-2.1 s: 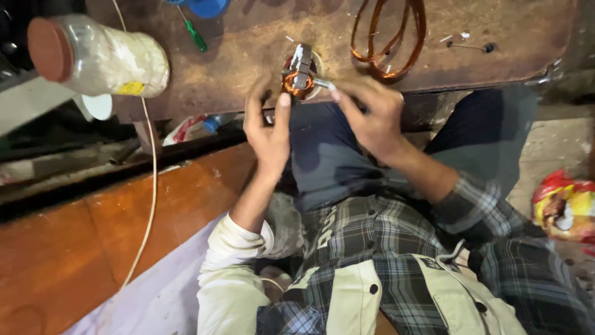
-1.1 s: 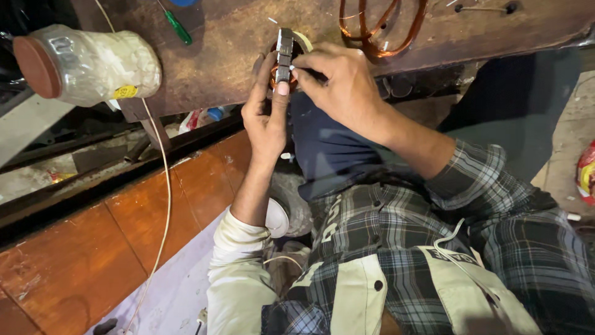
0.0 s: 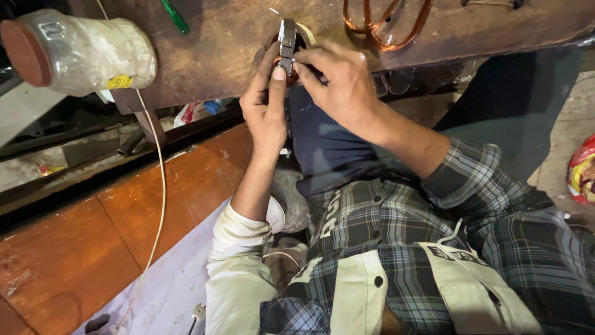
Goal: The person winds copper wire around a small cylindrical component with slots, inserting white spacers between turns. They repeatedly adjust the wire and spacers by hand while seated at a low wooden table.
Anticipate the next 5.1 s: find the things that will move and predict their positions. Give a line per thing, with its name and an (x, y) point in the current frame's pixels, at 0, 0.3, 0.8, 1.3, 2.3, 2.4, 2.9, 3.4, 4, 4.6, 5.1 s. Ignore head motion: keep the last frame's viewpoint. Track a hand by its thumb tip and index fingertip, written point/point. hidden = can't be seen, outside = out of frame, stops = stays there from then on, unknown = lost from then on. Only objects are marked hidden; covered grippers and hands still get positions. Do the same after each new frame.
slotted motor stator with copper windings and shaft: (287, 50) (289, 51) (291, 51) (291, 49) (298, 42) (292, 51) stops
left hand: (278, 72)/(274, 48) (273, 65)/(277, 46) (276, 63)/(282, 44) (280, 49)/(284, 36) (286, 34)/(285, 10) (254, 33)/(264, 7) (255, 39)/(269, 12) (287, 55)/(289, 25) (296, 20)/(295, 4) (298, 70)/(288, 10) (297, 65)/(295, 15)
right hand: (299, 68)/(298, 54) (308, 61)/(300, 51) (305, 57)/(304, 49) (310, 55)/(309, 49) (316, 54)/(331, 16) (302, 81)/(332, 16) (297, 86)/outside (296, 89)/outside (313, 42)/(311, 10) (312, 33)/(309, 26) (312, 34)/(309, 24)

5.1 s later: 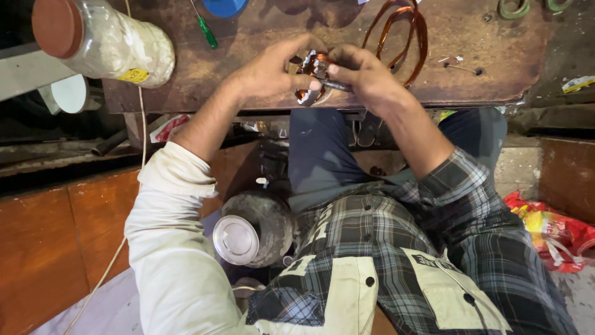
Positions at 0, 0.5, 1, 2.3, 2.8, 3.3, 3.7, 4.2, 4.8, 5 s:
left hand: (317, 88)/(322, 51) (319, 56)/(321, 51) (319, 61)/(320, 57) (330, 50)/(323, 51) (322, 69)/(313, 65) (311, 71)/(302, 58) (324, 54)/(323, 57) (315, 74)/(320, 64) (310, 101)/(303, 71) (311, 101)/(305, 74)
right hand: (330, 69)/(327, 62) (334, 67)/(329, 53) (334, 58)/(327, 49) (333, 83)/(329, 46) (344, 74)/(336, 53) (337, 78)/(332, 55) (334, 78)/(329, 52) (348, 64)/(349, 56) (331, 89)/(334, 70) (327, 92)/(329, 73)

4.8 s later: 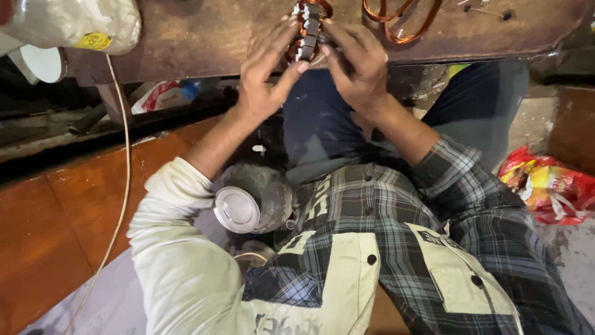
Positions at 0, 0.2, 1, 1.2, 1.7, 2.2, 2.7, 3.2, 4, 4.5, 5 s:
slotted motor stator with copper windings and shaft: (308, 33) (307, 33) (302, 35) (302, 37) (306, 35) (304, 38) (303, 37) (304, 40) (303, 43) stops
left hand: (304, 62)/(293, 25) (304, 62)/(295, 28) (312, 42)/outside (309, 44)/(301, 7) (307, 58)/outside (312, 57)/(303, 30) (310, 59)/(303, 30) (302, 41)/(301, 30) (299, 61)/(297, 35) unknown
right hand: (327, 46)/(330, 22) (323, 50)/(324, 26) (318, 21)/(319, 3) (320, 27)/(316, 12) (314, 50)/(322, 9) (314, 51)/(324, 31) (323, 42)/(326, 35) (320, 42)/(320, 35) unknown

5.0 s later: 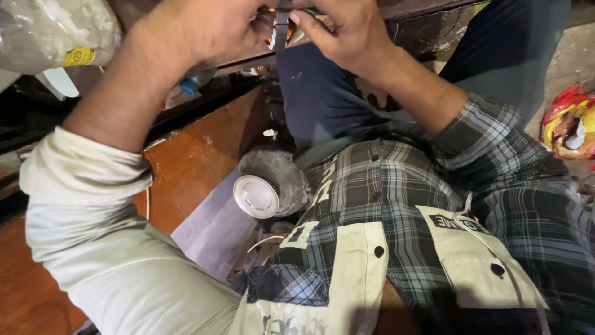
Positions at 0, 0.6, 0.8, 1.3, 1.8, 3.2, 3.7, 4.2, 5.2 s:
slotted motor stator with copper windings and shaft: (282, 20) (280, 20) (280, 20) (283, 17) (281, 20) (278, 17) (277, 6) (283, 6) (277, 8)
left hand: (268, 27)/(263, 13) (279, 40)/(270, 10) (277, 40)/(268, 14) (283, 41)/(273, 10) (264, 22)/(265, 6) (258, 0)/(253, 12) outside/(264, 19) outside (263, 56)/(248, 43)

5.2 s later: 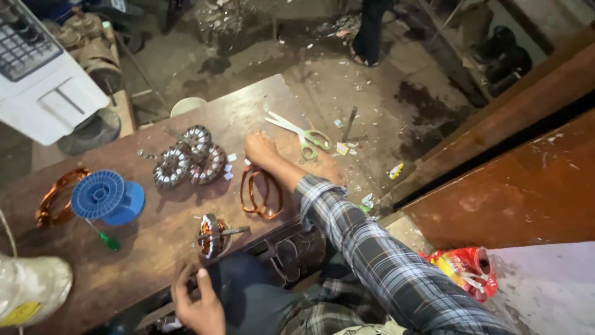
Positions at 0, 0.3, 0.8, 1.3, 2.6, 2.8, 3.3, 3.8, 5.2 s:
small white paper spacer: hidden hidden hidden (240, 279) (218, 237) (218, 235) (218, 235) (219, 238) hidden
left hand: (201, 270)/(189, 265) (205, 280)/(195, 276) (248, 267)/(239, 255) (237, 283)/(224, 268) (215, 249)/(190, 233) (215, 249)/(191, 233) (216, 249)/(193, 233) (219, 247)/(193, 230) (179, 244)/(180, 225)
right hand: (247, 148)/(250, 144) (242, 154)/(236, 142) (259, 266)/(243, 255) (242, 285)/(238, 271) (223, 239)/(222, 231) (224, 238)/(222, 230) (223, 238)/(222, 231) (226, 238)/(220, 231) (214, 262)/(215, 210)

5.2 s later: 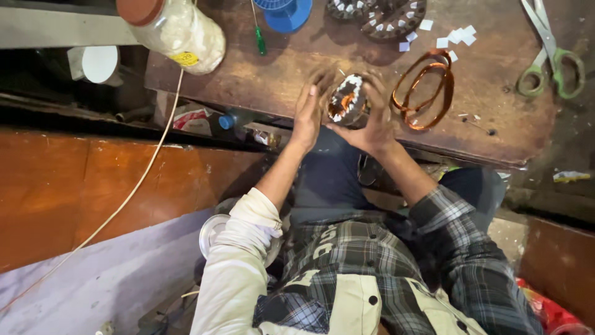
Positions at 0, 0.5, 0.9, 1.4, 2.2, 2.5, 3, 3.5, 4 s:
left hand: (312, 86)/(321, 69) (337, 110)/(340, 94) (333, 114)/(343, 100) (334, 111)/(339, 98) (331, 108)/(333, 104) (336, 105)/(338, 100) (334, 121)/(332, 104) (357, 137)/(338, 102) (356, 172)/(340, 144)
right hand: (327, 126)/(367, 78) (355, 120)/(364, 106) (353, 115)/(359, 101) (352, 116)/(354, 100) (347, 112)/(344, 104) (357, 107)/(351, 104) (385, 112)/(382, 101) (417, 107)/(421, 92) (444, 88)/(473, 57)

